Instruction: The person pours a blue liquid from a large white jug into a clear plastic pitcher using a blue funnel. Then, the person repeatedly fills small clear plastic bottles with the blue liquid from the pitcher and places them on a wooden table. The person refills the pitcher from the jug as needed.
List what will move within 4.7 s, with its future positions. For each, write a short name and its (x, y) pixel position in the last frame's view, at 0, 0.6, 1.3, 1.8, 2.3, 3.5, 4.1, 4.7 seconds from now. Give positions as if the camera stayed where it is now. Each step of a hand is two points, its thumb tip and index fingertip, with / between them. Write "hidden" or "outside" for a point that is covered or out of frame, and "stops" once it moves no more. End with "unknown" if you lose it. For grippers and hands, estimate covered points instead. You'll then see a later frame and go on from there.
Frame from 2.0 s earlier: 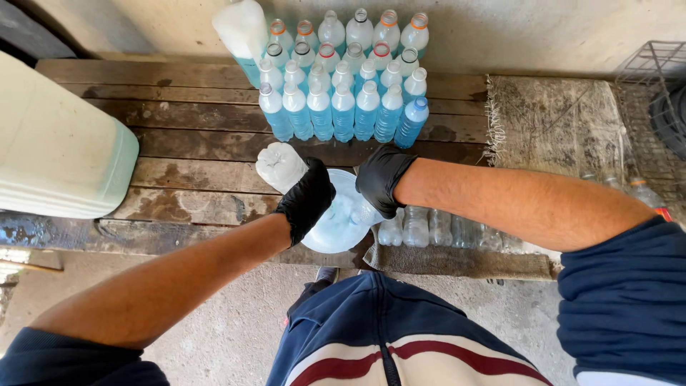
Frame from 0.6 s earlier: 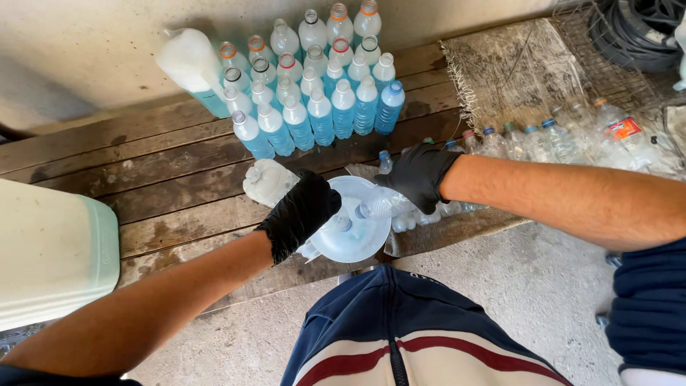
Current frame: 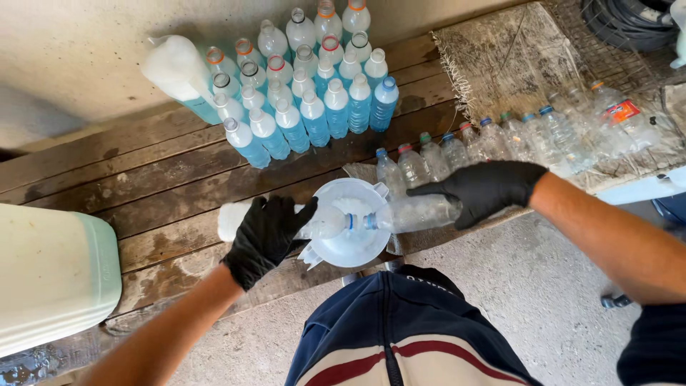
clear foamy bottle with blue neck ring: (285, 222) (377, 171) (603, 119) (630, 106) (626, 103) (601, 104) stops
clear bottle with blue neck ring: (416, 214) (454, 193) (644, 105) (632, 102) (623, 97) stops
blue-tinted bottle with blue neck: (384, 105) (384, 105) (384, 105) (384, 105) (384, 105) (384, 105) (382, 104) (399, 109)
left hand: (305, 236)/(319, 200) (383, 196)/(353, 159) (615, 101)/(567, 111) (638, 93)/(585, 108) (626, 100)/(583, 111) (440, 238)/(434, 218) (325, 246)/(327, 228) (364, 153)/(356, 140)
right hand: (455, 229)/(406, 189) (467, 221)/(447, 188) (630, 131)/(650, 115) (630, 120)/(647, 101) (653, 119)/(671, 96) (477, 161)/(470, 155) (383, 101)/(395, 78) (396, 103)/(407, 81)

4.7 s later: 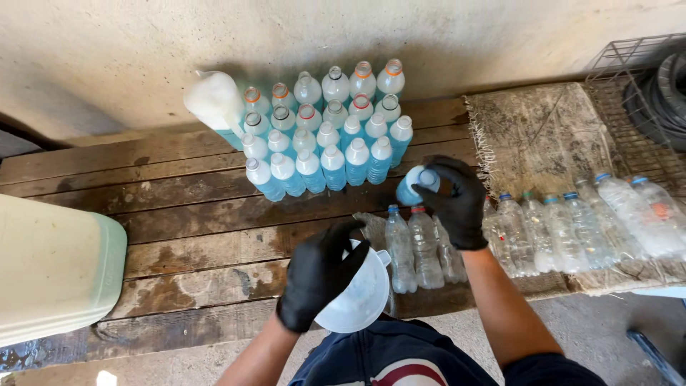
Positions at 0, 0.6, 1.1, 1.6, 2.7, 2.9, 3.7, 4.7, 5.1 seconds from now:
blue-tinted bottle with blue neck: (416, 186) (412, 231) (420, 249) (420, 272) (359, 270) (358, 275) (359, 292) (358, 290) (377, 284)
left hand: (368, 240)/(362, 225) (435, 236)/(400, 230) (441, 250)/(404, 238) (311, 321)/(294, 271) (316, 318)/(307, 293) (316, 317)/(307, 293) (317, 317)/(306, 292) (361, 307)/(359, 262) (385, 312)/(377, 257)
right hand: (412, 184)/(427, 167) (420, 251)/(424, 203) (452, 245)/(412, 239) (456, 269)/(436, 250) (351, 288)/(334, 286) (351, 287)/(336, 283) (363, 348)/(322, 293) (360, 343)/(312, 289) (385, 315)/(357, 272)

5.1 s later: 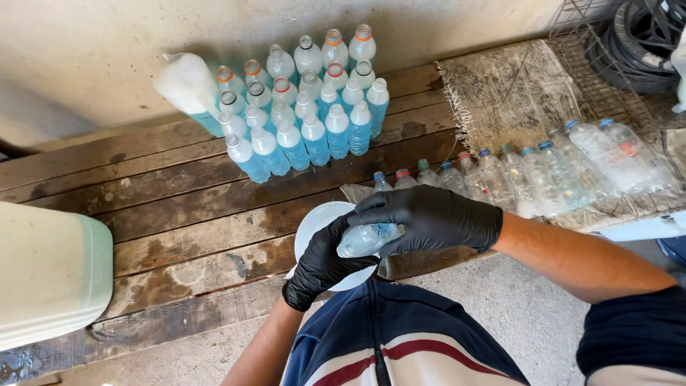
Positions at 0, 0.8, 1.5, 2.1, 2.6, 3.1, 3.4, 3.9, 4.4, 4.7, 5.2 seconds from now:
blue-tinted bottle with blue neck: (368, 238) (398, 251) (598, 178) (585, 156) stops
clear bottle with white neck: (338, 132) (338, 132) (338, 132) (338, 132) (338, 132) (338, 132) (338, 132) (338, 130) (341, 129) (349, 138) (356, 149)
clear bottle with white neck: (360, 129) (360, 129) (360, 129) (360, 129) (360, 129) (360, 129) (360, 129) (357, 124) (363, 129) (372, 136) (377, 139)
left hand: (379, 262)/(365, 212) (322, 234)/(313, 193) (301, 189)/(315, 176) (372, 221)/(369, 184) (549, 235)/(555, 227) (411, 134)/(411, 122) (355, 106)/(352, 99) (335, 124)/(332, 114) (335, 125)/(334, 117) (344, 136)/(344, 125) (361, 149)/(365, 131)
right hand: (377, 258)/(346, 221) (445, 265)/(442, 232) (606, 213)/(645, 202) (600, 197)/(647, 189) (414, 214)/(403, 220) (394, 201)/(383, 207) (368, 132)/(374, 131) (354, 112)/(354, 99) (361, 118)/(364, 106) (368, 127)/(371, 114) (373, 132)/(377, 115)

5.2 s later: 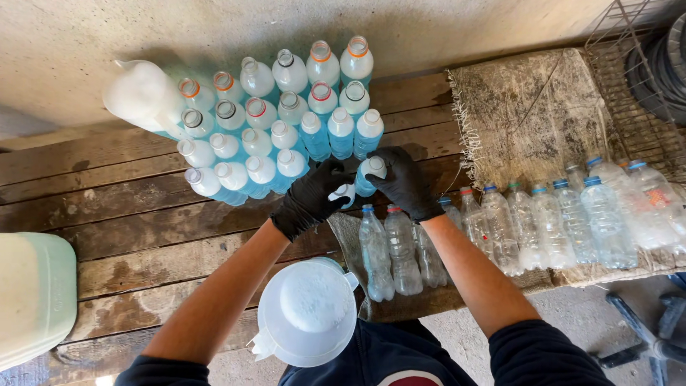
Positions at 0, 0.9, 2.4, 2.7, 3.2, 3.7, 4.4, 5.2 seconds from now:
clear bottle with white neck: (343, 195) (345, 199) (230, 284) (242, 259) (258, 238) (260, 228) (268, 246) (252, 263)
clear bottle with white neck: (370, 177) (370, 180) (384, 266) (379, 254) (357, 259) (362, 254) (390, 244) (401, 253)
left hand: (349, 195)/(354, 176) (357, 206)/(348, 179) (265, 300)/(273, 283) (267, 283)/(275, 273) (277, 273)/(286, 253) (295, 258)/(307, 248) (297, 276)/(305, 270) (281, 297)/(297, 294)
right hand: (364, 174)/(371, 153) (357, 193)/(361, 163) (374, 301)/(332, 278) (352, 289)/(344, 276) (322, 290)/(329, 282) (318, 267)/(330, 266) (348, 285)/(349, 274) (371, 307)/(357, 272)

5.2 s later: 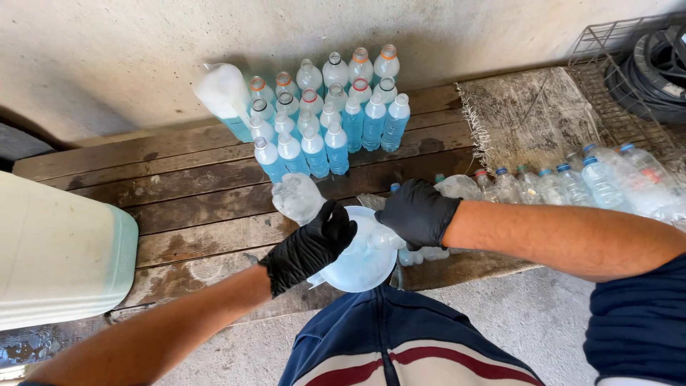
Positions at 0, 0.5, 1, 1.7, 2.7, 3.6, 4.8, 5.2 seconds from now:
clear bottle with white neck: (309, 209) (281, 238) (315, 206) (525, 206) (566, 196) (567, 194) (562, 190) (562, 190)
clear bottle with white neck: (431, 206) (411, 244) (421, 250) (585, 206) (586, 188) stops
left hand: (332, 238)/(349, 229) (306, 251)/(316, 217) (337, 223)/(312, 184) (565, 178)/(518, 172) (596, 242)/(607, 194) (598, 239)/(610, 196) (609, 231)/(647, 201) (610, 233)/(649, 200)
right hand: (407, 252)/(395, 221) (404, 264)/(392, 218) (423, 261)/(436, 218) (582, 188)/(607, 168) (628, 240)/(639, 206) (660, 235)/(684, 197) (659, 220)/(678, 191) (660, 220)/(672, 188)

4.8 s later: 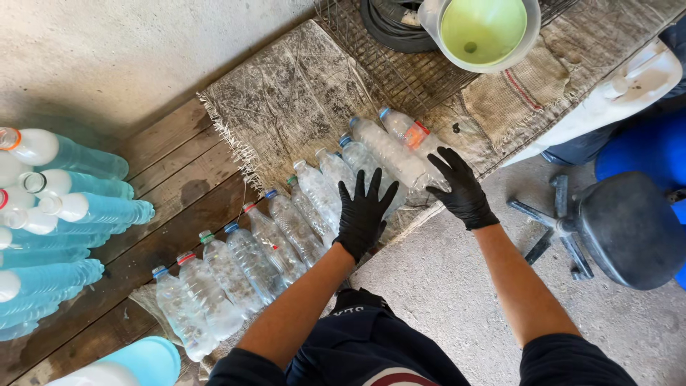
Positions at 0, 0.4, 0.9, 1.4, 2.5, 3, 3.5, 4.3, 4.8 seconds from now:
clear ribbed bottle with white neck: outside outside outside outside outside outside outside outside (21, 342)
clear ribbed bottle with white neck: (43, 280) (43, 280) (43, 280) (43, 280) (43, 280) (43, 280) (43, 280) (37, 286) (50, 318)
left hand: (381, 224)/(398, 183) (382, 226)/(398, 182) (383, 229)/(397, 183) (377, 235)/(361, 183) (205, 382)/(171, 366) unknown
right hand: (425, 187)/(427, 155) (428, 185)/(420, 155) (419, 202)/(419, 179) (411, 199)/(415, 168) (253, 335)/(251, 331) outside (181, 337)/(178, 318) outside (2, 335)/outside

